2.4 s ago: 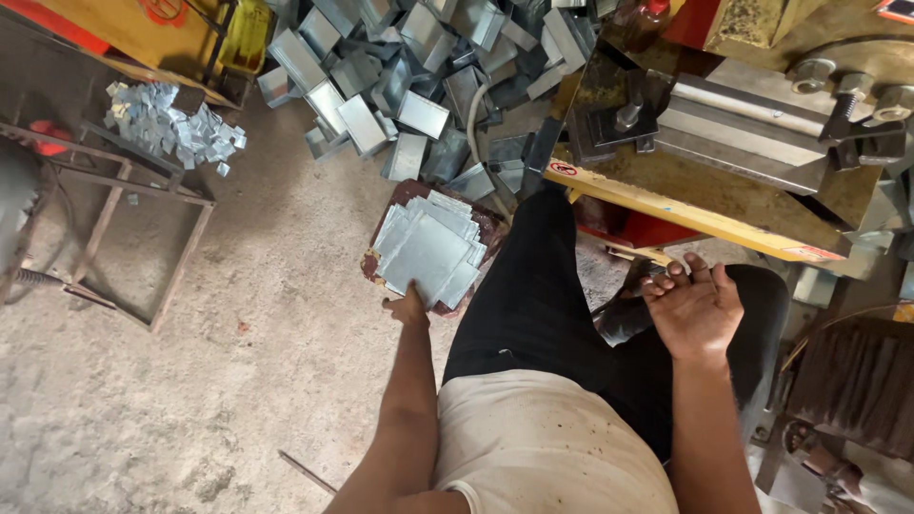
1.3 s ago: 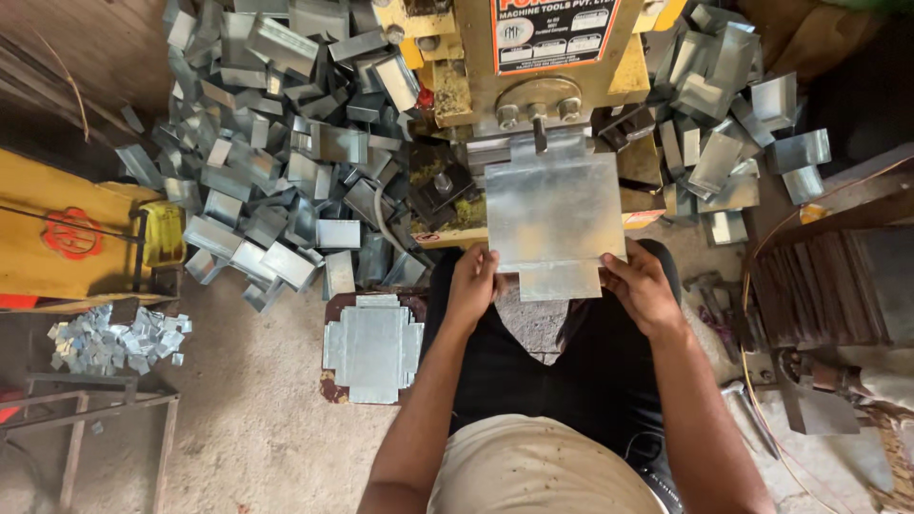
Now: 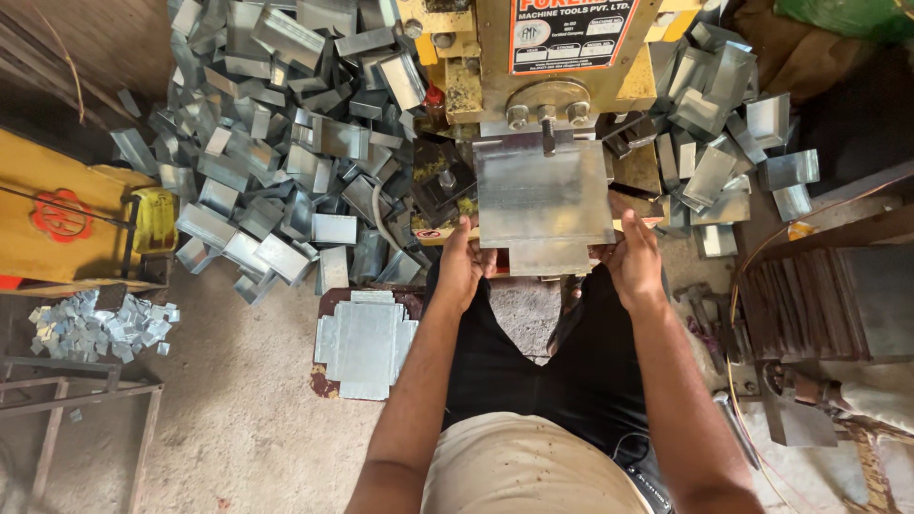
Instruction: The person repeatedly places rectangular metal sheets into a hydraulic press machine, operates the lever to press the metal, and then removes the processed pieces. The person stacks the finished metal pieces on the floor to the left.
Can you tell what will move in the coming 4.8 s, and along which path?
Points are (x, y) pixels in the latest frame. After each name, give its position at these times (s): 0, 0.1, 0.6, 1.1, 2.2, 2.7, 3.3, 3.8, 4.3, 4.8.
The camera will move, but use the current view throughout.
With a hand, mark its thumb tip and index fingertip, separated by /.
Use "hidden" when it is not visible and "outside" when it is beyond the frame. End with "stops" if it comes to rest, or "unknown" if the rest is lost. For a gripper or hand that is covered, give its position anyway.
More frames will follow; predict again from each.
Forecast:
notched galvanized metal sheet: (544, 203) (542, 202) (546, 190) (543, 225) (542, 190) (556, 165) (565, 187) (540, 189) (544, 180) (554, 202)
left hand: (460, 218)/(490, 218) (453, 218)/(487, 216) (468, 240)/(510, 224) (527, 267)/(500, 230) (468, 221)/(494, 222) (444, 220)/(497, 216) (509, 237)/(513, 225) (499, 227)/(499, 217) (535, 282)/(539, 284) (540, 226)/(543, 263)
right hand: (631, 211)/(607, 197) (638, 207)/(607, 194) (624, 186)/(612, 182) (661, 281)/(635, 262) (638, 208)/(609, 196) (665, 197)/(624, 186) (574, 243)/(561, 233) (559, 233)/(546, 234) (563, 236)/(553, 233) (641, 226)/(597, 226)

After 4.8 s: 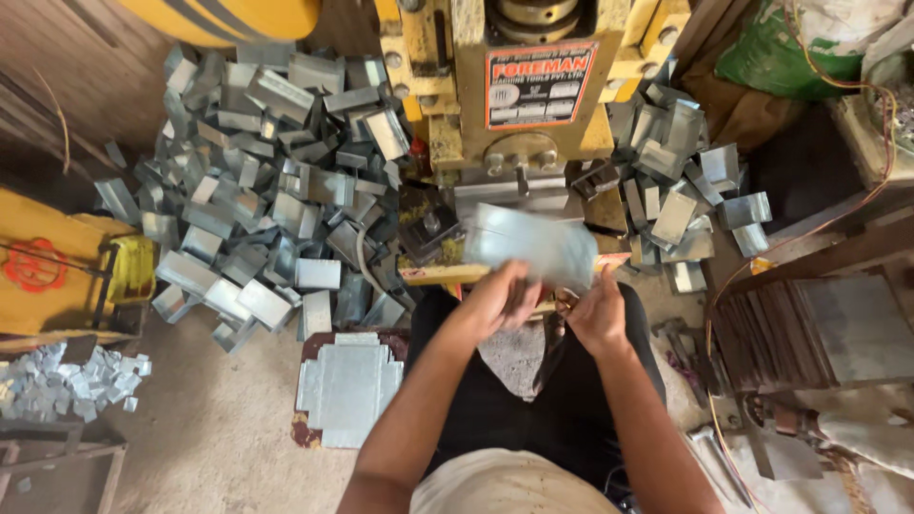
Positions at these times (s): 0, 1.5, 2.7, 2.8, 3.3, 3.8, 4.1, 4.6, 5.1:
notched galvanized metal sheet: (531, 246) (521, 209) hidden hidden hidden hidden hidden hidden hidden
notched galvanized metal sheet: (348, 394) (348, 394) (338, 390) (336, 392) (328, 396) (319, 380) (372, 320) (525, 254) (529, 243)
left hand: (520, 267)/(524, 302) (483, 249)/(453, 228) (399, 409)/(384, 367) (406, 406)/(390, 366) (341, 417)/(300, 433) (314, 390)/(314, 400) (330, 361)/(332, 354) (472, 282)/(477, 275) (469, 273)/(478, 270)
right hand: (612, 266)/(572, 267) (546, 248)/(586, 216) (652, 277)/(633, 289) (643, 290)/(624, 299) (601, 288)/(587, 294) (572, 297)/(556, 300) (539, 342)/(523, 323) (584, 292)/(574, 279) (594, 265)/(588, 242)

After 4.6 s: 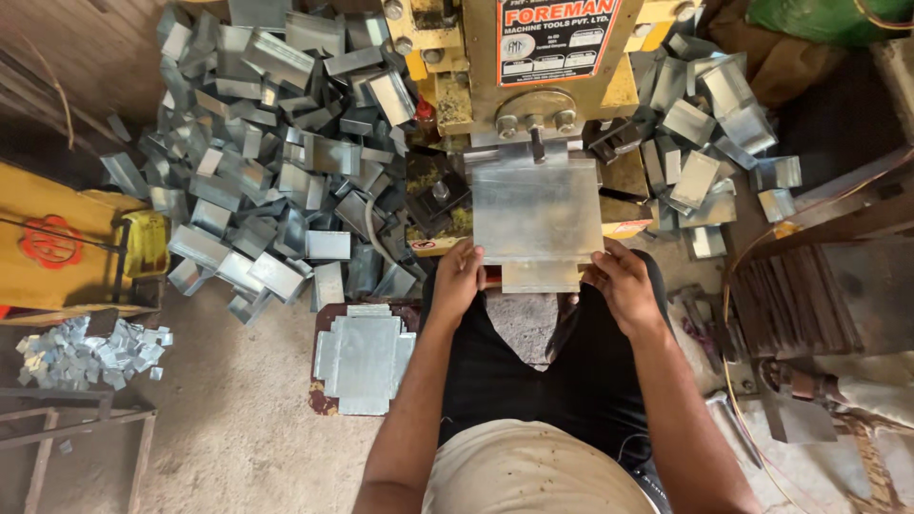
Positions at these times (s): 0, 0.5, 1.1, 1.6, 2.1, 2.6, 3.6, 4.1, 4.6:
notched galvanized metal sheet: (536, 214) (539, 203) (538, 192) (569, 198) (540, 218) (530, 201) (564, 182) (527, 203) (532, 194)
left hand: (481, 246)/(486, 240) (478, 237)/(487, 234) (448, 225)/(494, 225) (535, 243)/(515, 223) (496, 254)/(496, 242) (480, 244)/(491, 241) (509, 235)/(520, 233) (484, 238)/(489, 229) (515, 271)/(529, 276)
right hand: (598, 254)/(588, 240) (609, 225)/(603, 201) (611, 179)/(590, 178) (589, 342)/(561, 341) (619, 246)/(603, 229) (612, 220)/(593, 205) (583, 229)/(577, 218) (548, 241)/(533, 248) (552, 234)/(540, 242)

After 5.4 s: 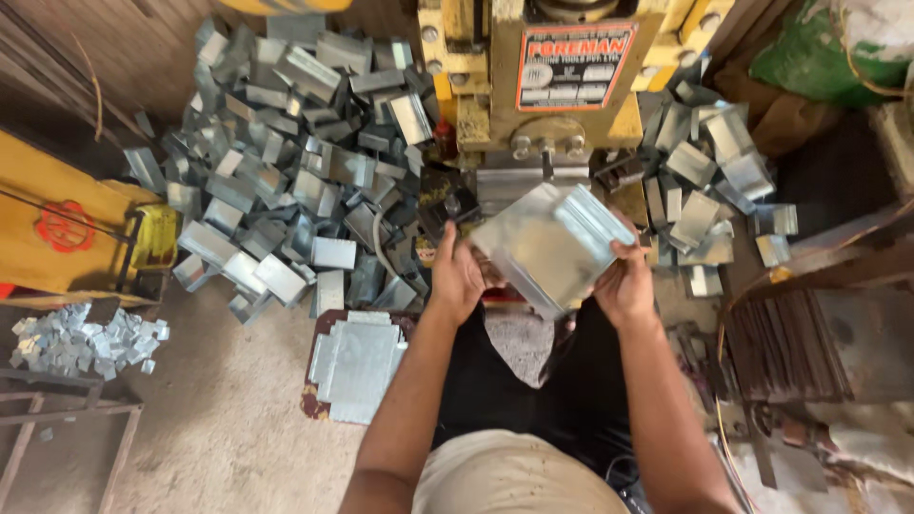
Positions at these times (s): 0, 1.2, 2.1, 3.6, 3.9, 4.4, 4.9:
notched galvanized metal sheet: (551, 247) (538, 198) hidden hidden hidden hidden hidden
notched galvanized metal sheet: (358, 370) (358, 370) (347, 377) (408, 270) (517, 258) (535, 248) (538, 238)
left hand: (453, 228)/(497, 235) (510, 239)/(473, 200) (396, 383)/(373, 350) (376, 308)/(377, 306) (470, 268)/(474, 260) (480, 283)/(490, 281) (478, 267)/(490, 263)
right hand: (621, 240)/(608, 206) (562, 223)/(586, 192) (700, 262)/(690, 278) (571, 321)/(550, 307) (586, 298)/(583, 275) (601, 286)/(599, 256) (601, 270)/(601, 246)

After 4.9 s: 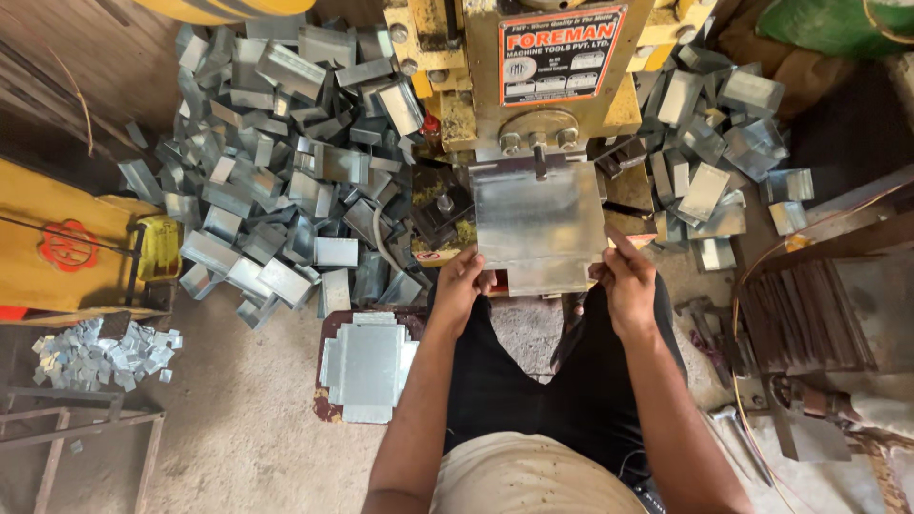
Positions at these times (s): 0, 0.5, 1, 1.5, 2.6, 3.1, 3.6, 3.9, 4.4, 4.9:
notched galvanized metal sheet: (538, 224) (539, 222) (574, 210) (545, 230) (530, 214) (546, 204) (535, 206) (530, 212) (530, 207) (533, 185)
left hand: (480, 256)/(492, 251) (458, 243)/(488, 241) (488, 260)/(526, 250) (506, 269)/(505, 247) (457, 234)/(481, 228) (453, 239)/(492, 231) (505, 247)/(511, 237) (498, 248)/(494, 226) (511, 285)/(519, 279) (543, 205)/(548, 228)
right hand: (607, 252)/(606, 227) (636, 230)/(611, 227) (625, 233)/(624, 216) (623, 253)/(619, 246) (635, 229)/(597, 234) (633, 196)/(601, 203) (575, 248)/(562, 256) (562, 250)/(546, 256) (560, 247)/(548, 253) (616, 237)/(581, 243)

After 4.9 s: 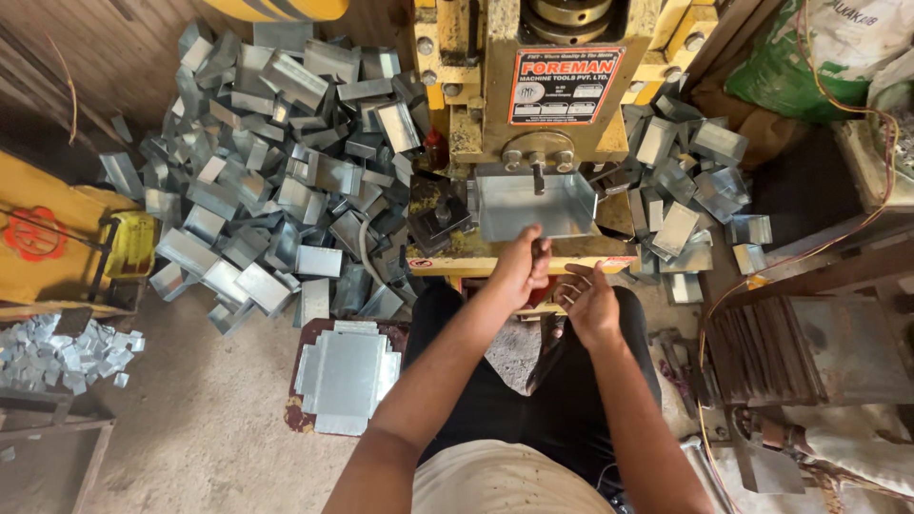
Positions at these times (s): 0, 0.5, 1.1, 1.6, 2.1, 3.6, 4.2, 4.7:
notched galvanized metal sheet: (533, 207) (539, 245) (531, 211) (534, 211) (536, 259) hidden hidden hidden
notched galvanized metal sheet: (347, 380) (347, 380) (347, 380) (347, 380) (347, 380) (342, 381) (340, 379) (329, 330)
left hand: (536, 228)/(540, 251) (448, 244)/(497, 249) (489, 248)/(480, 229) (489, 242)/(461, 239) (517, 317)/(492, 279) (358, 398)/(315, 414) (335, 410)/(313, 435) (328, 348)/(330, 359)
right hand: (601, 264)/(569, 268) (586, 252)/(598, 235) (554, 247)/(579, 218) (552, 244)/(591, 219) (597, 268)/(590, 263) (583, 284)/(555, 289) (576, 299)/(549, 305) (547, 321)/(529, 327)

